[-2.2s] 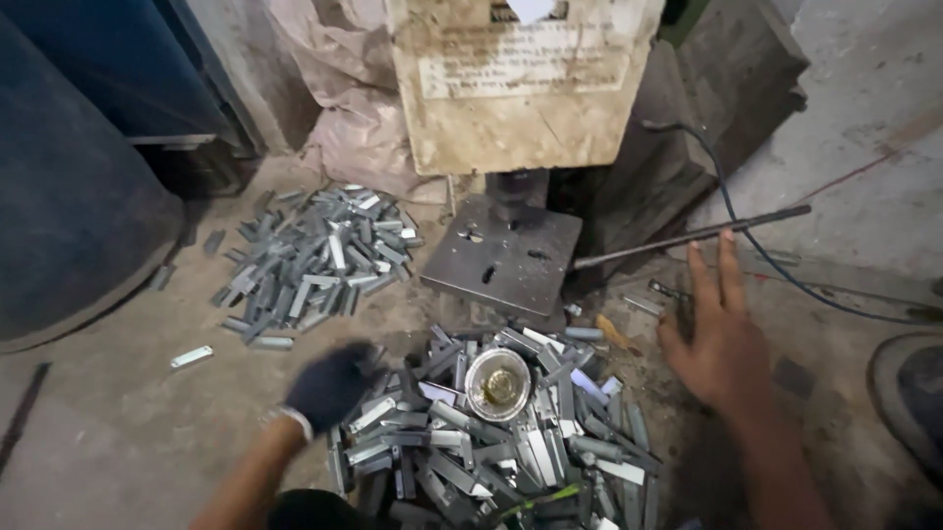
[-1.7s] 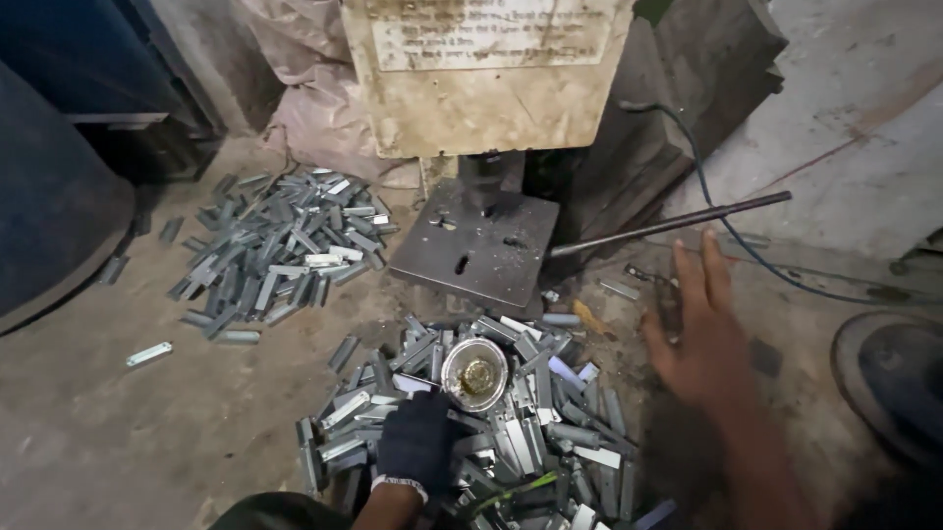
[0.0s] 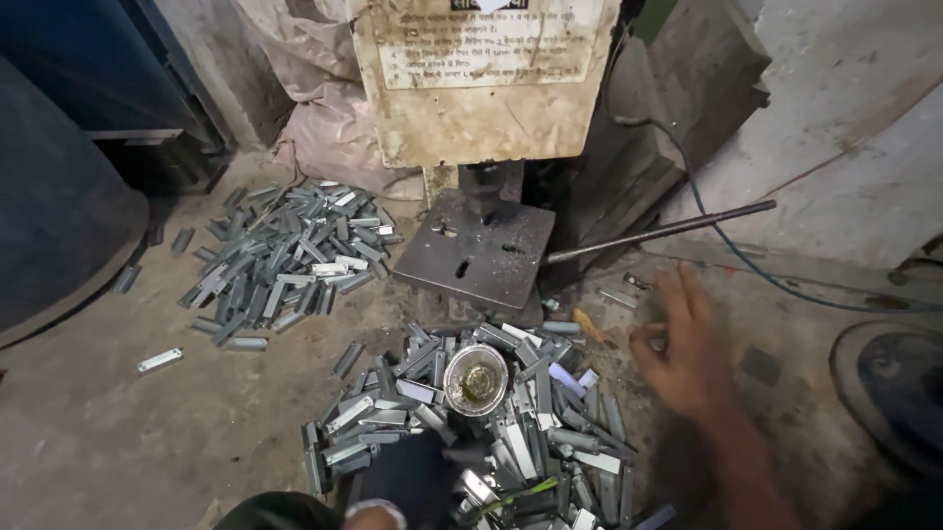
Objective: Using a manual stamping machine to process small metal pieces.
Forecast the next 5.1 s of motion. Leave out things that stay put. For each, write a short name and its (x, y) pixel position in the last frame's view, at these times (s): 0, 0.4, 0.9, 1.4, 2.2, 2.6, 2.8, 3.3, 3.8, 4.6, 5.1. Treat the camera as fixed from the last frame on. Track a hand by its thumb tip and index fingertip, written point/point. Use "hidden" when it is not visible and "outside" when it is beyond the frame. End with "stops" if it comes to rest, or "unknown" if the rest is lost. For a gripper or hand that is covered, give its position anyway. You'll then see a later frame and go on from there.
metal machine lever rod: (663, 231) (663, 231) (663, 231) (649, 250) (628, 274) (609, 288) (601, 287) (592, 297) (662, 237) stops
small metal channel piece: (433, 423) (380, 252) (453, 244) (458, 239) (454, 228) (451, 228) (453, 224) (462, 233) (461, 233) (460, 245) (494, 272)
left hand: (447, 465)/(448, 454) (362, 285)/(353, 280) (455, 255)/(424, 233) (459, 250)/(450, 253) (452, 235)/(435, 222) (447, 235)/(438, 219) (452, 231)/(443, 218) (467, 241)/(448, 249) (462, 242)/(448, 246) (463, 264)/(444, 257) (460, 229)/(457, 253)
right hand: (636, 334)/(661, 273) (633, 328)/(665, 268) (638, 309)/(670, 253) (664, 306)/(692, 239) (659, 340)/(673, 271) (646, 358)/(660, 288) (638, 366)/(650, 297) (631, 369)/(636, 311) (666, 299)/(697, 225) stops

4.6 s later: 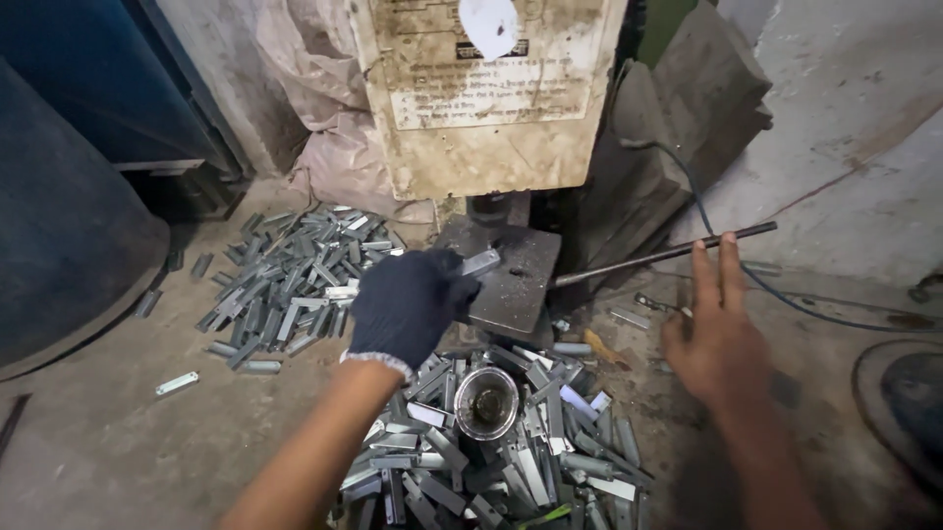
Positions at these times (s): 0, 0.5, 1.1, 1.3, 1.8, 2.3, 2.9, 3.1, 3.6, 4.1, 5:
metal machine lever rod: (666, 253) (667, 250) (667, 255) (666, 253) (666, 256) (662, 246) (672, 255) (669, 255) (645, 291) (615, 307) (669, 253)
small metal channel piece: (471, 266) (504, 293) (493, 293) (495, 284) (466, 277) (492, 258) (478, 266) (478, 266) (468, 258) (466, 248) (463, 255)
left hand: (474, 285)/(456, 279) (471, 252)/(468, 275) (455, 267)/(450, 284) (509, 306)/(481, 311) (442, 258)/(428, 267) (473, 268)/(460, 268) (473, 276)/(448, 277) (481, 289)/(460, 289) (449, 261)/(436, 262) (446, 242)/(445, 232) (456, 262)/(456, 259)
right hand: (674, 318)/(704, 240) (672, 315)/(704, 239) (672, 323)/(703, 243) (670, 320)/(703, 242) (669, 328)/(702, 244) (667, 323)/(695, 243) (682, 298)/(716, 228) (681, 309)/(710, 233) (676, 357)/(690, 282) (660, 373)/(671, 307) (679, 315)/(708, 241)

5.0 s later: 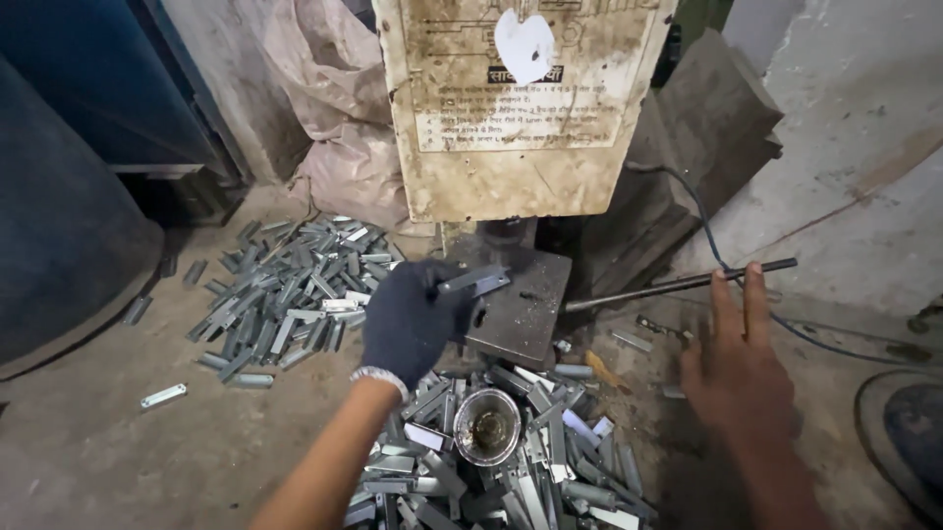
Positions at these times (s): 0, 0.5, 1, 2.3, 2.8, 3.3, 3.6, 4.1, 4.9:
metal machine lever rod: (681, 284) (678, 285) (677, 284) (641, 326) (611, 340) (675, 286) (675, 287) (675, 287) (650, 320)
small metal channel piece: (476, 281) (473, 293) (447, 280) (479, 275) (479, 272) (489, 281) (485, 286) (480, 290) (477, 283)
left hand: (469, 288)/(467, 284) (472, 305)/(464, 307) (445, 295)/(433, 289) (470, 273)/(468, 265) (474, 270)/(470, 259) (500, 290)/(476, 286) (490, 303)/(474, 299) (481, 314)/(471, 294) (480, 295)/(465, 286)
right hand: (691, 347)/(720, 274) (689, 349)/(721, 273) (685, 351)/(720, 272) (691, 393)/(688, 333) (663, 410)/(663, 350) (691, 349)/(712, 281) (688, 352)/(714, 276) (687, 352)/(715, 277) (687, 365)/(699, 314)

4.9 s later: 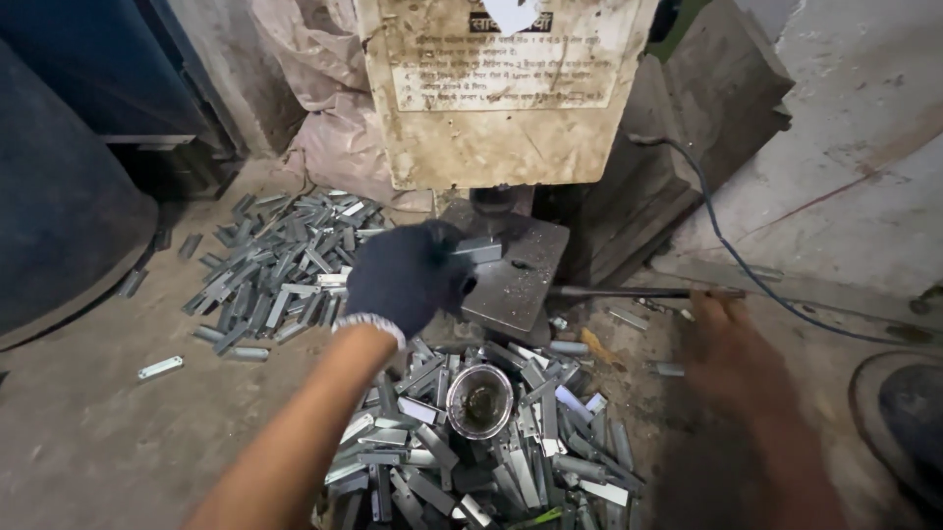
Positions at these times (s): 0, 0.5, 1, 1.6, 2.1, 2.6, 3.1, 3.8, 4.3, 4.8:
metal machine lever rod: (648, 293) (627, 304) (605, 316) (678, 256) (676, 258) (676, 258) (674, 256) (675, 256) (671, 249) (676, 261)
small metal channel piece: (471, 253) (472, 249) (472, 245) (477, 253) (478, 258) (464, 270) (478, 366) (304, 222) stops
small metal channel piece: hidden hidden hidden hidden hidden hidden hidden hidden (382, 393) (439, 266)
left hand: (471, 263)/(457, 254) (475, 259)/(458, 249) (473, 251)/(462, 243) (479, 265)/(466, 252) (482, 279)/(459, 277) (442, 316)/(408, 248) (453, 383)/(449, 349) (404, 463)/(402, 422) (458, 433)/(449, 423) (439, 287)/(412, 256)
right hand: (685, 339)/(699, 288) (673, 373)/(682, 312) (652, 389)/(651, 333) (698, 318)/(726, 245) (696, 324)/(726, 245) (693, 330)/(724, 249) (693, 327)/(721, 249) (685, 323)/(718, 248) (682, 323)/(722, 246) (685, 314)/(724, 246)

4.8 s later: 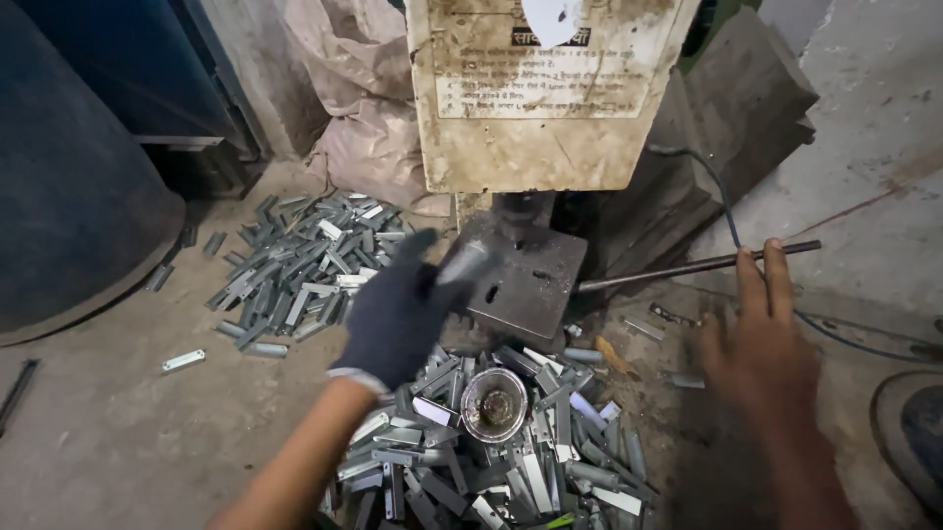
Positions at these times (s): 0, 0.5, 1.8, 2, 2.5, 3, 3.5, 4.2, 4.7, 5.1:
metal machine lever rod: (698, 266) (683, 286) (632, 308) (628, 309) (691, 258) (701, 257) (700, 261) (697, 264) (664, 295) (663, 296)
small metal channel piece: (463, 265) (494, 254) (491, 241) (495, 233) (500, 246) (502, 254) (497, 267) (496, 262) (488, 244) (487, 244)
left hand: (462, 286)/(436, 254) (491, 265)/(474, 254) (491, 250)/(478, 232) (497, 244)/(473, 232) (510, 264)/(473, 276) (505, 276)/(479, 280) (504, 276)/(486, 263) (493, 280)/(474, 271) (467, 242)/(463, 230) (483, 247)/(470, 237)
right hand: (708, 319)/(749, 252) (704, 345)/(732, 279) (678, 388)/(690, 318) (672, 390)/(679, 328) (697, 314)/(735, 248) (693, 322)/(710, 249) (689, 324)/(709, 249) (689, 328)/(706, 258) (685, 358)/(690, 295) (685, 368)/(690, 295)

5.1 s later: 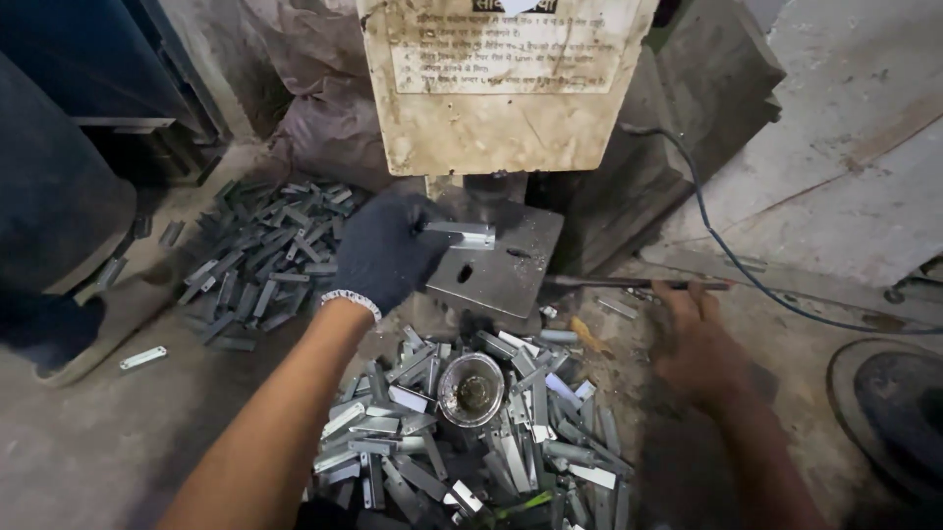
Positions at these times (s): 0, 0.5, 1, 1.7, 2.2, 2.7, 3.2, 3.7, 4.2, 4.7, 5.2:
metal machine lever rod: (638, 283) (610, 300) (626, 287) (673, 252) (677, 247) (676, 252) (642, 284) (618, 297) (601, 304) (674, 255) (677, 251)
small metal channel piece: (460, 234) (463, 232) (458, 237) (465, 243) (337, 230) (477, 245) (471, 238) (471, 235) (472, 230) (474, 245) (473, 250)
left hand: (455, 237)/(442, 228) (458, 231)/(436, 222) (454, 239)/(439, 231) (468, 253)/(443, 253) (353, 219)/(363, 210) (486, 253)/(463, 244) (472, 243)/(456, 234) (468, 237)/(450, 230) (462, 227)/(454, 218) (471, 257)/(460, 245) (463, 273)/(461, 260)
right hand: (660, 353)/(664, 281) (643, 370)/(645, 307) (651, 347)/(660, 285) (669, 322)/(690, 243) (670, 315)/(693, 239) (675, 321)/(693, 246) (666, 350)/(676, 282) (656, 366)/(669, 302) (636, 374)/(639, 313) (677, 328)/(693, 250) (670, 315)/(695, 245)

